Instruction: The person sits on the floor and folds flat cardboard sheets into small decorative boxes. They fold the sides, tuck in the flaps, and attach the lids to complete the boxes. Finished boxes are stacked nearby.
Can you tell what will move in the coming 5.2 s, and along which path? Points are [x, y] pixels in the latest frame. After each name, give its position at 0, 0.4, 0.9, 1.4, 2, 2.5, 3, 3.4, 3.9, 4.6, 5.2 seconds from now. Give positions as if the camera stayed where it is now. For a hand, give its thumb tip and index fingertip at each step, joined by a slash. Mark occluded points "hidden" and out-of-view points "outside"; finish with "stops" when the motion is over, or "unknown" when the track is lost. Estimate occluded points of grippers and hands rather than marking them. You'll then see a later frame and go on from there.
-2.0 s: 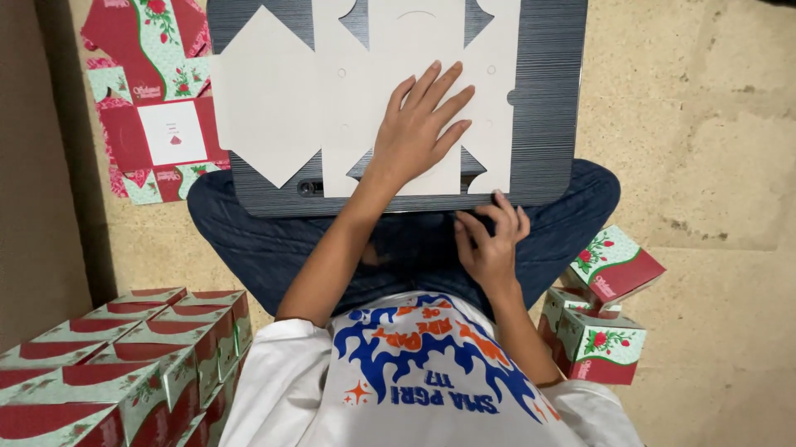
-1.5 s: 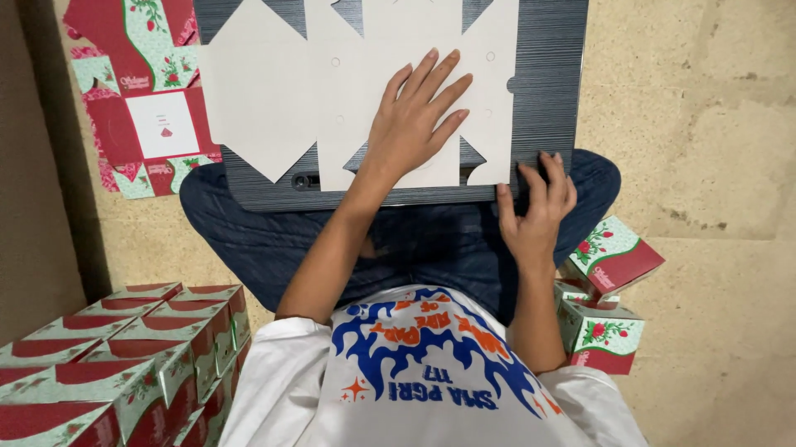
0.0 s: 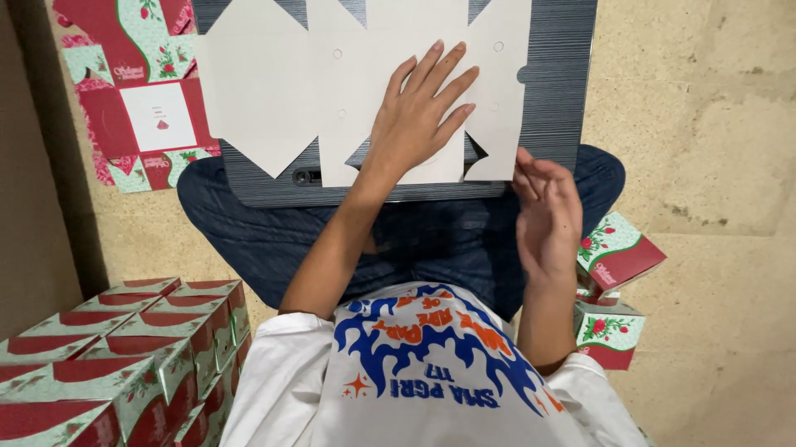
die-cut cardboard box sheet, white inside and red-green floral outside: [366, 77] [366, 77] [367, 75] [368, 76] [369, 73] [367, 75] [368, 74] [369, 74] [367, 75] [377, 74] [393, 63]
left hand: [472, 103]/[477, 70] [464, 93]/[470, 59] [481, 109]/[498, 77] [481, 111]/[497, 76] [484, 118]/[475, 62] [483, 119]/[472, 40] [485, 115]/[480, 65] [486, 113]/[491, 56] [486, 110]/[487, 51] [436, 178]/[436, 132] [439, 64]/[412, 34]
right hand: [549, 182]/[537, 169] [470, 157]/[462, 148] [458, 154]/[463, 127] [515, 137]/[509, 121] outside [504, 55]/[492, 69] [475, 32]/[464, 27] [535, 26]/[512, 23] [557, 35]/[537, 22] [507, 50]/[524, 2] [498, 76]/[495, 51]

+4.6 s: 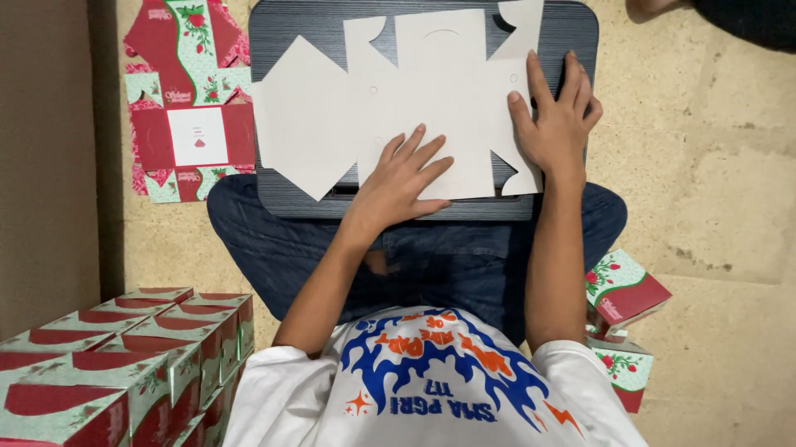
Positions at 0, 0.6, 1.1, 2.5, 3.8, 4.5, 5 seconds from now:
die-cut cardboard box sheet, white inside and red-green floral outside: [399, 108] [414, 100] stops
left hand: [448, 203]/[449, 161] [454, 103]/[432, 77] [452, 102]/[434, 75] [431, 80]/[429, 60] [432, 84]/[428, 61] [438, 84]/[413, 49] [410, 75]/[410, 40]
right hand: [515, 93]/[530, 56] [507, 114]/[504, 93] [418, 167]/[414, 144] [514, 140]/[504, 146] [442, 84]/[442, 74] [501, 72]/[475, 66] [526, 68]/[509, 55]

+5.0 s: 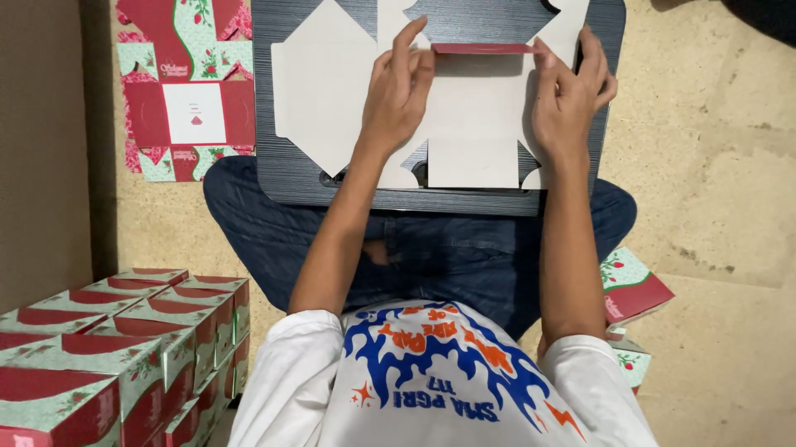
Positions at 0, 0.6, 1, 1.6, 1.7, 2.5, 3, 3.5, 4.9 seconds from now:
die-cut cardboard box sheet, white inside and red-green floral outside: [430, 88] [437, 86] [435, 91] [467, 87] stops
left hand: [427, 59]/[427, 21] [447, 197]/[444, 118] [430, 185]/[424, 148] [477, 88]/[459, 92] [476, 87]/[458, 84] [476, 90]/[458, 68] [475, 88]/[457, 68] [417, 50]/[415, 31] [439, 71]/[421, 4]
right hand: [549, 57]/[531, 43] [506, 78]/[533, 30] [566, 67]/[583, 38] [521, 132]/[520, 109] [454, 167]/[457, 146] [439, 146]/[433, 141] [472, 141]/[460, 139] [509, 114]/[493, 141] [507, 16]/[475, 11]

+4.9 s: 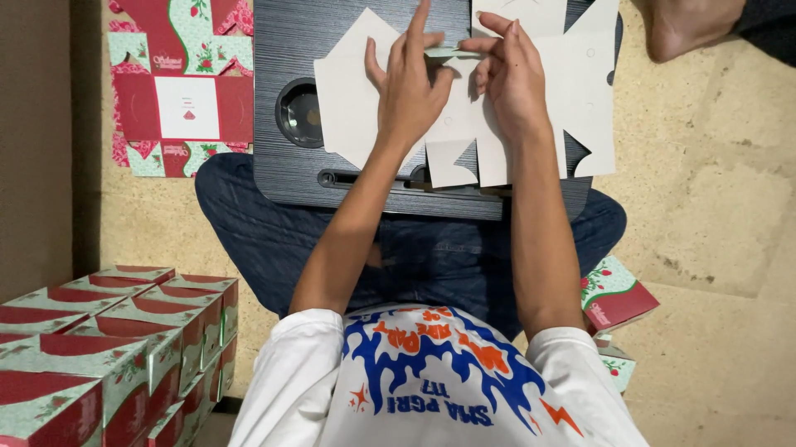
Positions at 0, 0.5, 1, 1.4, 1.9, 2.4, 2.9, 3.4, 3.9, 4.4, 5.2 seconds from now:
die-cut cardboard box sheet, white inside and red-green floral outside: [473, 89] [474, 87] [475, 86] [474, 89] [477, 91] [478, 90] [487, 85] [526, 74] [530, 68] [524, 67] [524, 64]
left hand: [443, 75]/[428, 7] [428, 61]/[431, 17] [430, 77]/[422, 57] [428, 78]/[423, 51] [430, 76]/[424, 48] [434, 85]/[426, 31] [441, 144]/[425, 105] [457, 142]/[427, 141] [446, 111]/[420, 99] stops
right hand: [513, 24]/[481, 17] [457, 65]/[447, 49] [429, 78]/[418, 53] [441, 60]/[424, 58] [481, 58]/[458, 47] [505, 47]/[479, 46] [453, 63]/[460, 26] [492, 56]/[497, 20] [448, 149]/[447, 132] [413, 172]/[409, 164] [482, 138]/[478, 137]

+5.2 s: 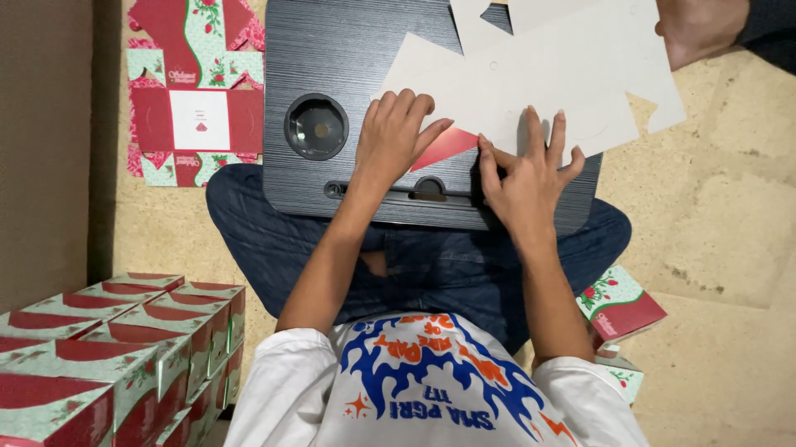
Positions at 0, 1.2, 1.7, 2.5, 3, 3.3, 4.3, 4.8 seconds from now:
left hand: [449, 124]/[427, 113] [437, 109]/[402, 60] [434, 129]/[414, 91] [425, 130]/[404, 92] [428, 133]/[417, 97] [424, 132]/[408, 98] [439, 131]/[427, 92] [437, 136]/[416, 108]
right hand: [485, 151]/[481, 150] [474, 158]/[488, 136] [465, 148]/[476, 130] [392, 103]/[388, 99] [407, 100]/[407, 104] [396, 98]/[392, 98] [476, 66]/[461, 66] [469, 78]/[469, 57]

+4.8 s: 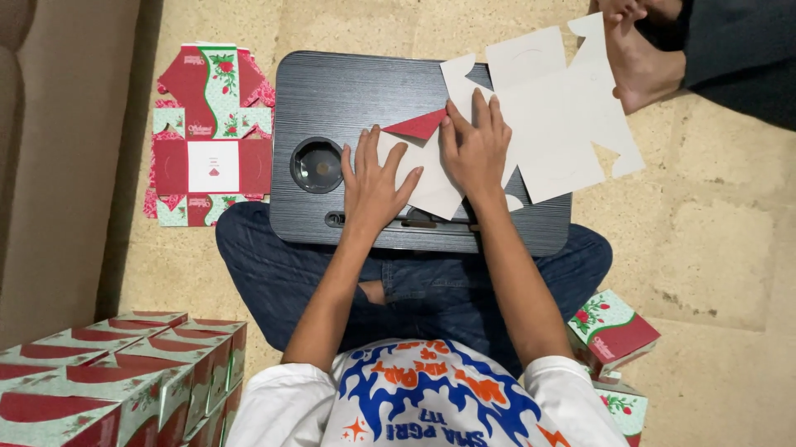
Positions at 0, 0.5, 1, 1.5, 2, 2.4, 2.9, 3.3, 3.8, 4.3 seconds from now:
die-cut cardboard box sheet, white inside and red-green floral outside: [505, 127] [489, 117] [459, 116] [430, 101] [405, 93] [398, 93] [398, 93] [397, 93] [398, 92] [437, 183]
left hand: [422, 170]/[403, 147] [418, 175]/[404, 143] [420, 211]/[415, 190] [445, 216]/[450, 201] [456, 193]/[473, 171] [462, 188]/[471, 180] [461, 187]/[470, 182] [452, 179]/[470, 164] [456, 177]/[465, 169] [495, 213]/[485, 173]
right hand: [446, 119]/[446, 104] [435, 154]/[429, 120] [450, 253]/[443, 229] [485, 200]/[488, 188] [496, 163]/[509, 151] [505, 146]/[511, 146] [507, 150]/[509, 151] [475, 188]/[479, 191] [442, 217]/[456, 208] [540, 208]/[551, 200]

